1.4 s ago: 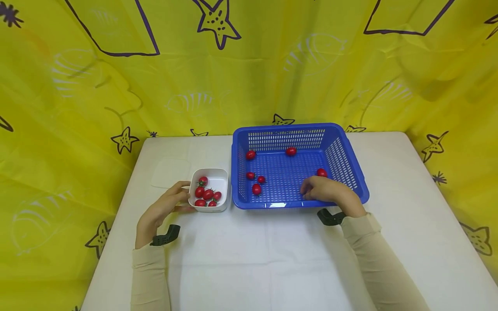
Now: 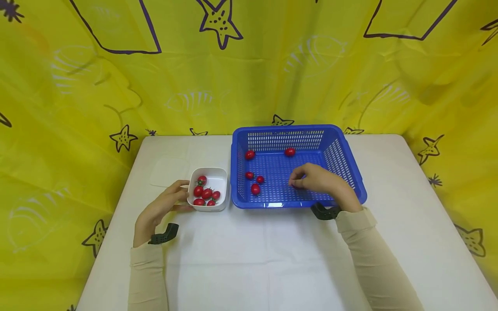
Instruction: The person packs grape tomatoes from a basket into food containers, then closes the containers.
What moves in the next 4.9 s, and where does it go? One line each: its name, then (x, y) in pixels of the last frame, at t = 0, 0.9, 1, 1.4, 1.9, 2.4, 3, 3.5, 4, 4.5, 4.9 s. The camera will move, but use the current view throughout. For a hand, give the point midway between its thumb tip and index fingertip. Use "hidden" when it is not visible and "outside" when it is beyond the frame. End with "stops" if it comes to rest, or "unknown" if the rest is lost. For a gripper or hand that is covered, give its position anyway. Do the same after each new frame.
red grape tomato: (295, 182) (266, 173) (262, 172) (249, 170) (233, 170) (213, 171) (204, 176) (205, 180) (213, 182) (205, 178) (206, 180)
right hand: (296, 185) (266, 176) (262, 175) (249, 172) (232, 171) (212, 171) (203, 174) (205, 177) (208, 175) (206, 176) (204, 179)

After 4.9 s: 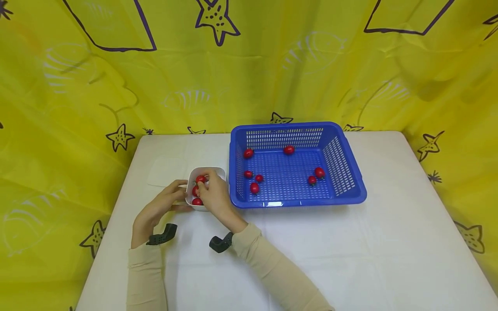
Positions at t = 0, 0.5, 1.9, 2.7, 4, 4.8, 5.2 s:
red grape tomato: (254, 187) (254, 187) (254, 187) hidden (252, 189) (248, 197) (248, 197)
right hand: (202, 179) (206, 181) (201, 187) (228, 178) (253, 186) (249, 192) (249, 197)

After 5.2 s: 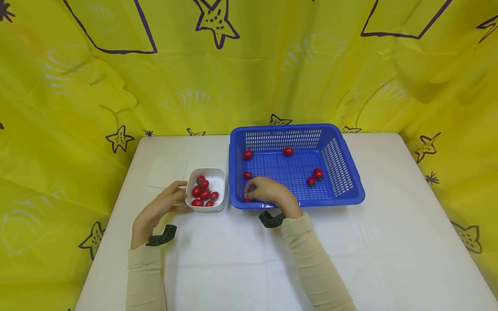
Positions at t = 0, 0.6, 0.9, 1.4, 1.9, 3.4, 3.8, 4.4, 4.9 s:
red grape tomato: (247, 198) (247, 197) (246, 195) (245, 185) (237, 176) (211, 180) (212, 184) (218, 188) (218, 188)
right hand: (249, 198) (248, 195) (247, 191) (246, 181) (239, 171) (208, 180) stops

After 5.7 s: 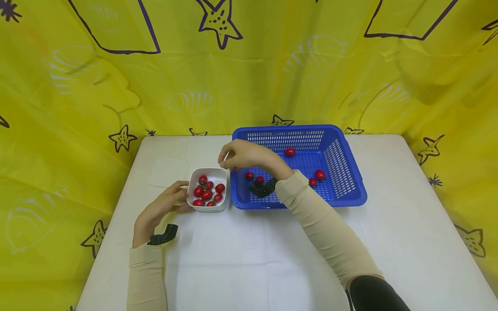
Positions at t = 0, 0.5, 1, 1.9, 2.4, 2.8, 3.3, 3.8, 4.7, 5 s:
small red grape tomato: (249, 176) (249, 176) (249, 176) (248, 174) (248, 174) (249, 171) (246, 163) (240, 159) (217, 165) (208, 171)
right hand: (224, 167) (242, 161) (250, 169) (250, 177) (251, 176) (252, 173) (249, 166) (241, 159) (217, 166) (208, 173)

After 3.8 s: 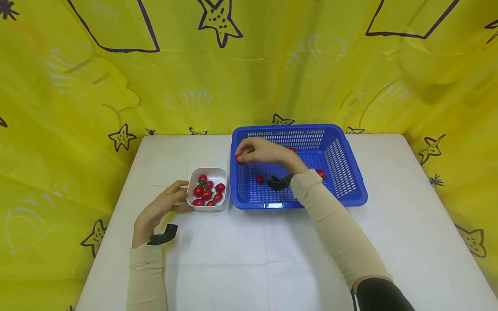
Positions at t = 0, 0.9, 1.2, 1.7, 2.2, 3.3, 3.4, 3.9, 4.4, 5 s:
small red grape tomato: (240, 159) (216, 165) (207, 171) (205, 179) (207, 180) (211, 185) stops
right hand: (241, 159) (216, 165) (208, 173) (207, 182) (211, 182) (213, 180) (212, 180) (213, 179) (224, 174) (255, 168)

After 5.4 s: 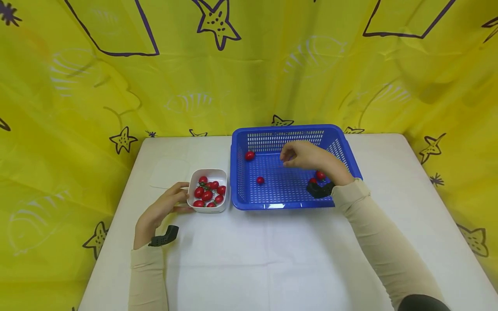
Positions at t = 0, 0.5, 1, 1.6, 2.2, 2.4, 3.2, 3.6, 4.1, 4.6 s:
large red grape tomato: (320, 175) (320, 175) (320, 175) (319, 173) (318, 171) (315, 170) (279, 170) (257, 168) (231, 164) (212, 169)
right hand: (286, 164) (311, 164) (320, 171) (321, 177) (320, 175) (318, 172) (282, 171) (258, 169) (232, 165) (212, 171)

